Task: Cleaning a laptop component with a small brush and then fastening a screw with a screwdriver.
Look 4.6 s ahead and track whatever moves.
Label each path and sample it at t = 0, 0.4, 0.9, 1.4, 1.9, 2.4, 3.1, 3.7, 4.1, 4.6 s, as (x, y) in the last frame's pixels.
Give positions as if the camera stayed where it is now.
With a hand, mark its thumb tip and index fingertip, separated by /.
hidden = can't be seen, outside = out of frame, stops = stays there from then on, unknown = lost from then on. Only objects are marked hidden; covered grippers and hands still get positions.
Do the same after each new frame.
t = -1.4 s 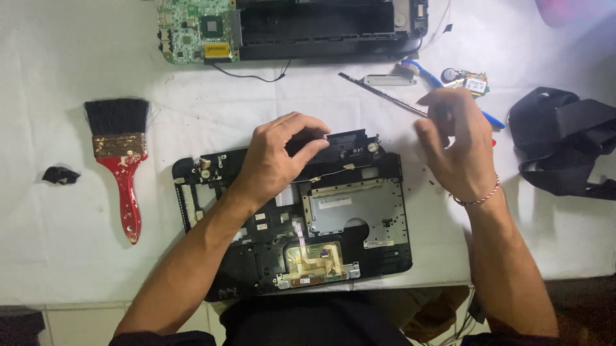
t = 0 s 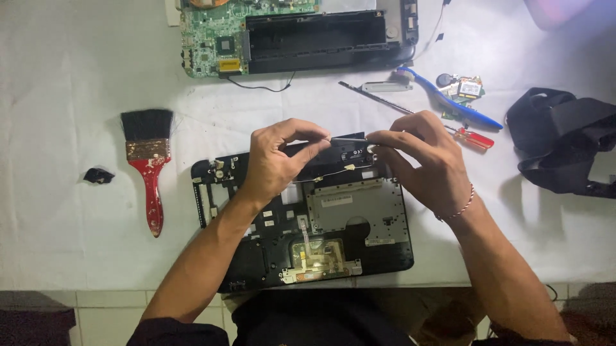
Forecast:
red-handled screwdriver with black collar: (380, 142) (379, 142) (381, 142) (380, 145) (389, 147) (408, 145) (430, 130) (441, 123) (433, 137) (418, 142)
tiny screw: (331, 138) (330, 140) (331, 140) (332, 142) (338, 149) (366, 152) (375, 141) (385, 130) (381, 154) (370, 155)
left hand: (328, 142)/(327, 134) (329, 142)/(327, 132) (328, 141)/(327, 133) (327, 143)/(329, 136) (332, 151)/(337, 143) (362, 156)/(369, 146) (358, 152)/(367, 143) (370, 150)/(365, 128) (369, 154)/(365, 136) (374, 153)/(364, 140)
right hand: (377, 143)/(371, 137) (374, 144)/(369, 139) (375, 142)/(369, 138) (374, 144)/(368, 142) (380, 151)/(376, 135) (398, 135)/(415, 119) (431, 114)/(450, 100) (444, 111)/(467, 90) (426, 122)/(443, 106) (423, 131)/(431, 123)

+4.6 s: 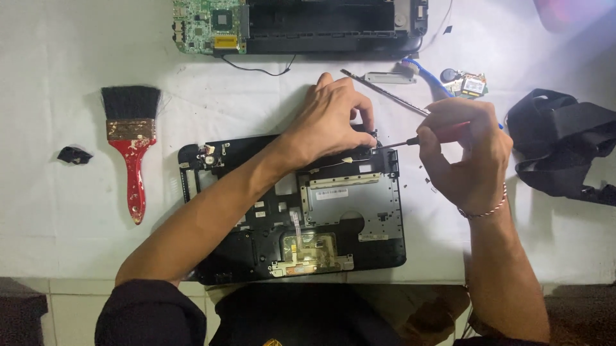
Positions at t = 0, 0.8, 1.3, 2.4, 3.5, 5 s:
red-handled screwdriver with black collar: (425, 137) (435, 137) (432, 138) (411, 139) (408, 139) (380, 145)
left hand: (376, 147)/(367, 133) (378, 125)/(373, 138) (373, 137)/(378, 143) (368, 145)/(365, 144) (368, 144)/(365, 143) (365, 138)/(361, 142)
right hand: (431, 127)/(441, 118) (440, 123)/(454, 117) (436, 123)/(449, 117) (409, 128)/(418, 119) (409, 126)/(420, 118) (370, 144)/(390, 144)

